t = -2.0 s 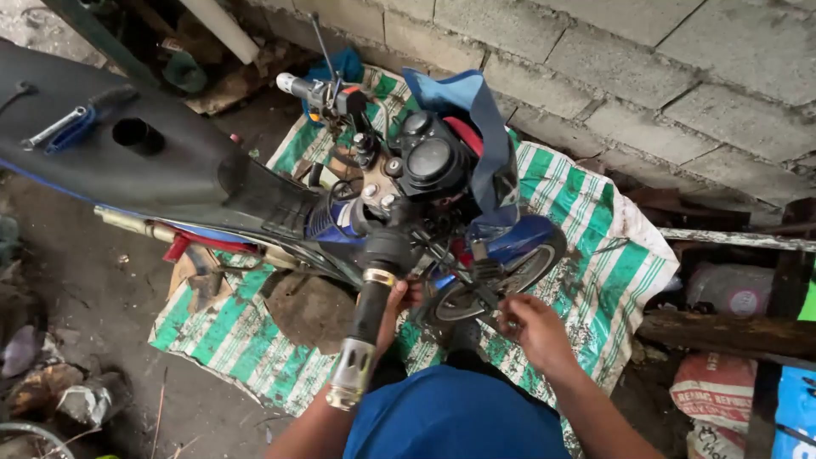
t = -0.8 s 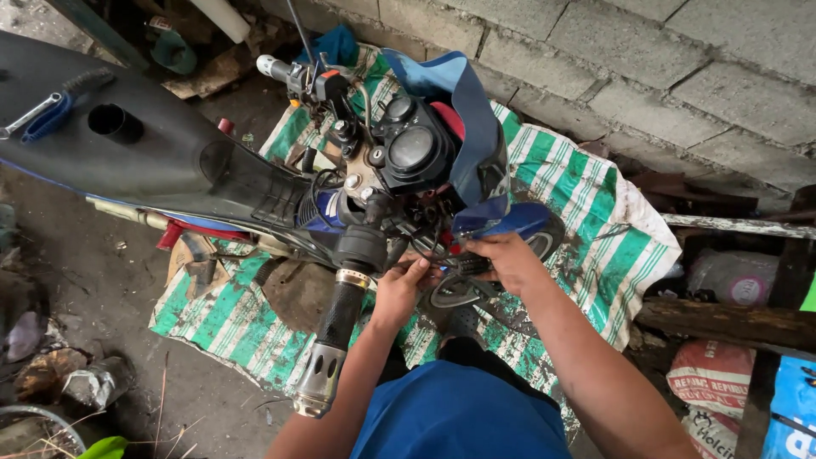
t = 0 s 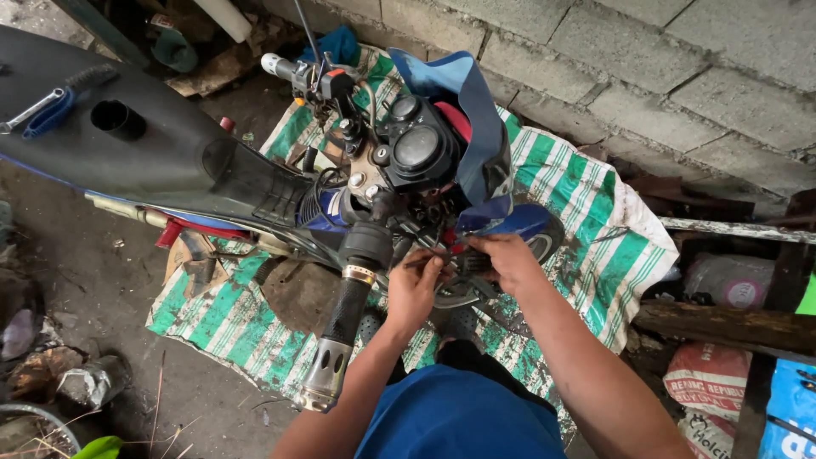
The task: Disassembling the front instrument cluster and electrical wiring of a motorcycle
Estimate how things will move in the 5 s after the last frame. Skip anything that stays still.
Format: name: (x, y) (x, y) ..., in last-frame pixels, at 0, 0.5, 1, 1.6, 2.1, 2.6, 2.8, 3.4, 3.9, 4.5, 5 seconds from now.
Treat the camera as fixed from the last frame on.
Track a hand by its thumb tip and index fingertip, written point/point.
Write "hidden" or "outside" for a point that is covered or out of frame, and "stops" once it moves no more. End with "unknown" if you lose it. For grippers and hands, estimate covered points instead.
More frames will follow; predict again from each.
thin black electrical wire: (440, 254) (440, 255) (431, 252) (464, 251) (483, 274) (463, 253) (471, 246) (485, 236) (490, 240) (434, 258) (436, 258)
left hand: (436, 258)/(443, 254) (440, 264)/(442, 260) (427, 253)/(433, 255) (441, 253)/(445, 253) (415, 273)/(419, 269) (434, 275)/(423, 276) (433, 272)/(425, 270) (448, 268)/(448, 274) (464, 265)/(454, 270) stops
right hand: (465, 234)/(469, 237) (464, 234)/(470, 238) (464, 236)/(472, 239) (513, 229)/(513, 241) (528, 237)/(526, 246) (488, 235)/(483, 246) (501, 235)/(494, 245) (501, 248)/(492, 251) (524, 250)/(515, 253) (479, 245)/(468, 258) (472, 250)/(463, 263)

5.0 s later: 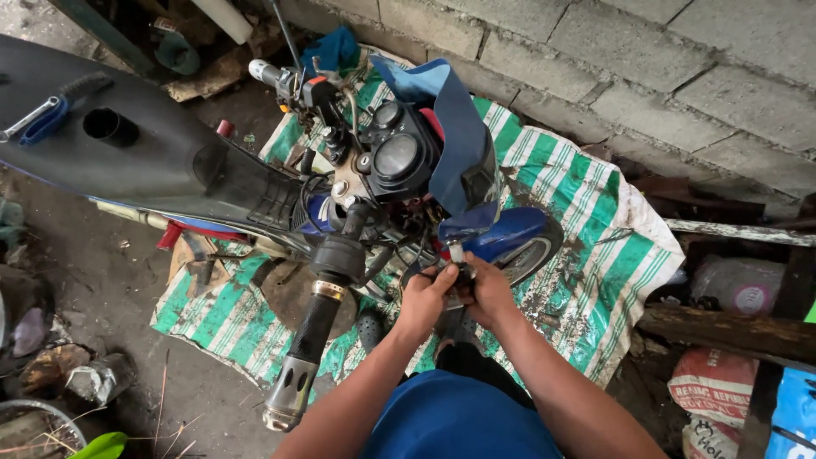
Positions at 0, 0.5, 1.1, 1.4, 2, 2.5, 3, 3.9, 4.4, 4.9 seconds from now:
thin black electrical wire: (430, 259) (430, 259) (449, 311) (414, 306) (421, 266) stops
left hand: (456, 268)/(446, 277) (451, 274)/(449, 287) (429, 323)/(430, 314) (402, 328)/(403, 317) (402, 275)/(404, 273) (406, 267)/(408, 263) (413, 276)/(414, 273) (413, 267)/(421, 273) (405, 267)/(421, 277) (405, 264)/(419, 262)
right hand: (466, 251)/(457, 265) (467, 250)/(458, 261) (485, 295)/(480, 288) (447, 292)/(444, 291) (485, 259)/(483, 261) (459, 250)/(459, 254) (459, 248)/(461, 253) (458, 242)/(466, 245) (458, 244)/(466, 247) (475, 247)/(478, 242)

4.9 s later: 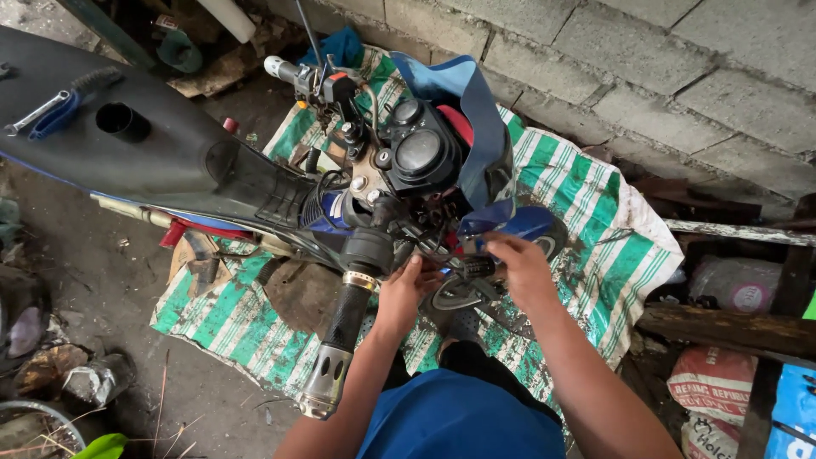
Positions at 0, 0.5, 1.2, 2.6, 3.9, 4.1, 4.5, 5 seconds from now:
thin black electrical wire: (433, 261) (436, 261) (433, 256) (445, 242) (511, 254) (503, 281) (464, 287) (440, 265)
left hand: (415, 259)/(428, 258) (412, 262)/(428, 257) (428, 279)/(411, 250) (434, 251)/(431, 252) (549, 311)/(542, 281) (518, 329)/(513, 326) (451, 272)/(458, 267) (465, 242)/(470, 248)
right hand: (484, 243)/(486, 238) (489, 243)/(483, 236) (459, 238)/(459, 239) (463, 237)/(471, 225) (528, 237)/(520, 236) (519, 248)/(504, 257) (491, 258)/(481, 269) (494, 257)/(486, 265)

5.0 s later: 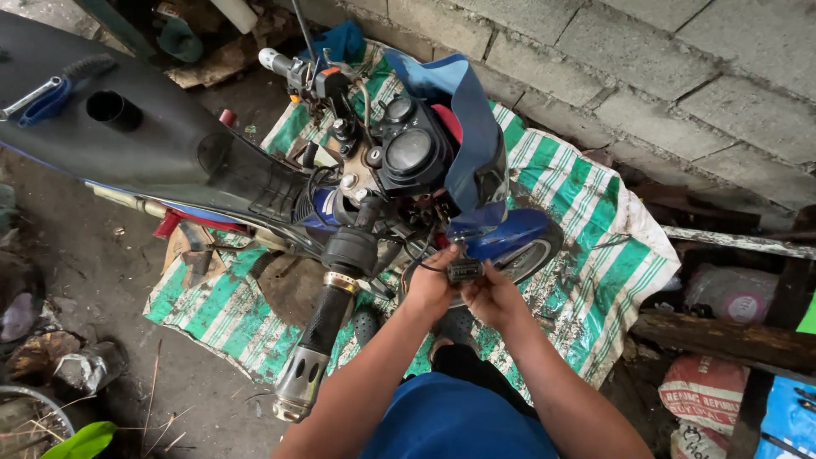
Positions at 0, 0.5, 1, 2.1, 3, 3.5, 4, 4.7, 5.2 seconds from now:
thin black electrical wire: (430, 265) (431, 267) (433, 265) (425, 250) (422, 255) (422, 255) (421, 257) (508, 233) (516, 249)
left hand: (456, 243)/(460, 249) (462, 244)/(464, 249) (452, 246)/(453, 249) (426, 258)/(416, 240) (420, 257)/(418, 253) (424, 255)/(420, 250) (423, 258)/(413, 243) (503, 257)/(504, 216) (524, 291)/(527, 261)
right hand: (485, 259)/(476, 267) (510, 251)/(503, 258) (529, 246)/(530, 256) (489, 248)/(488, 244) (463, 244)/(468, 251) (467, 243)/(472, 249) (463, 241)/(468, 247) (517, 236)/(502, 234) (525, 246)/(514, 248)

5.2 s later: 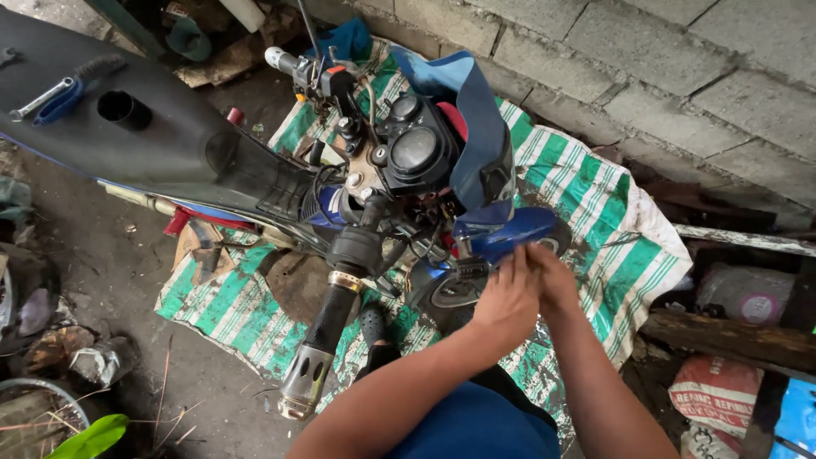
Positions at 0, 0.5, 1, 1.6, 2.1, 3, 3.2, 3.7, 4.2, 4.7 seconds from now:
thin black electrical wire: (523, 250) (479, 305) (475, 295) (458, 247) (445, 254) (422, 248) (422, 245) (425, 246) (422, 251) (470, 236)
left hand: (530, 292)/(534, 262) (493, 339)/(485, 327) (464, 328)/(466, 316) (461, 259)/(468, 223) (429, 256)/(429, 249) (423, 251)/(417, 240) (420, 250)/(411, 231) (426, 252)/(412, 228) (426, 254)/(418, 246) (469, 243)/(462, 221)
right hand: (533, 246)/(520, 248) (495, 259)/(488, 262) (515, 250)/(506, 255) (460, 249)/(466, 246) (508, 223)/(502, 225) (469, 241)/(470, 245) (469, 240)/(467, 242) (467, 239)/(469, 243) (462, 241)/(467, 241) (469, 243)/(466, 239)

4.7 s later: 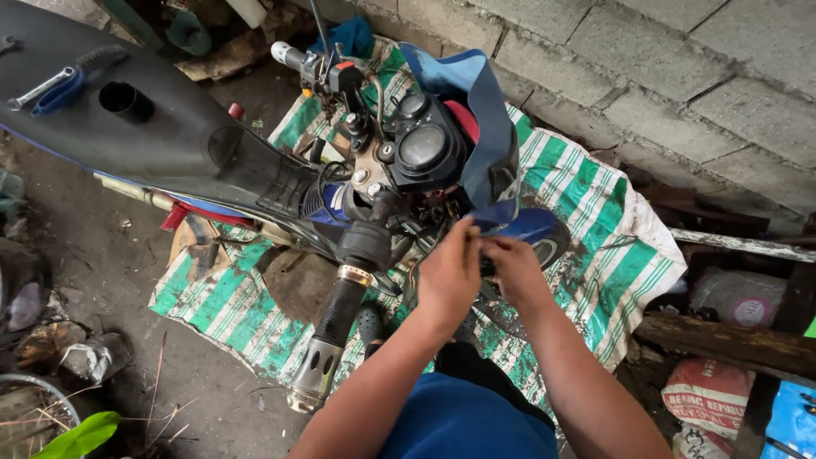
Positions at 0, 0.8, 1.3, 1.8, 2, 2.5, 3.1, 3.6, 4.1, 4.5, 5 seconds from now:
thin black electrical wire: (477, 235) (513, 281) (470, 290) (436, 262) (441, 264) (504, 251) (449, 250) (458, 248) (439, 246) (447, 238) (444, 246)
left hand: (477, 242)/(471, 220) (533, 337)/(534, 318) (464, 306)/(469, 287) (463, 243)/(468, 247) (471, 242)/(472, 240) (471, 276)/(459, 247) (456, 281)/(443, 243) (436, 259)/(439, 255) (424, 248)/(423, 245) (435, 235)/(431, 224) (438, 250)/(426, 238)
right hand: (475, 242)/(473, 238) (527, 238)/(515, 242) (490, 259)/(489, 268) (525, 252)/(519, 257) (552, 242)/(552, 247) (556, 237)/(556, 236) (457, 250)/(454, 246) (503, 230)/(502, 220) (485, 243)/(485, 252) stops

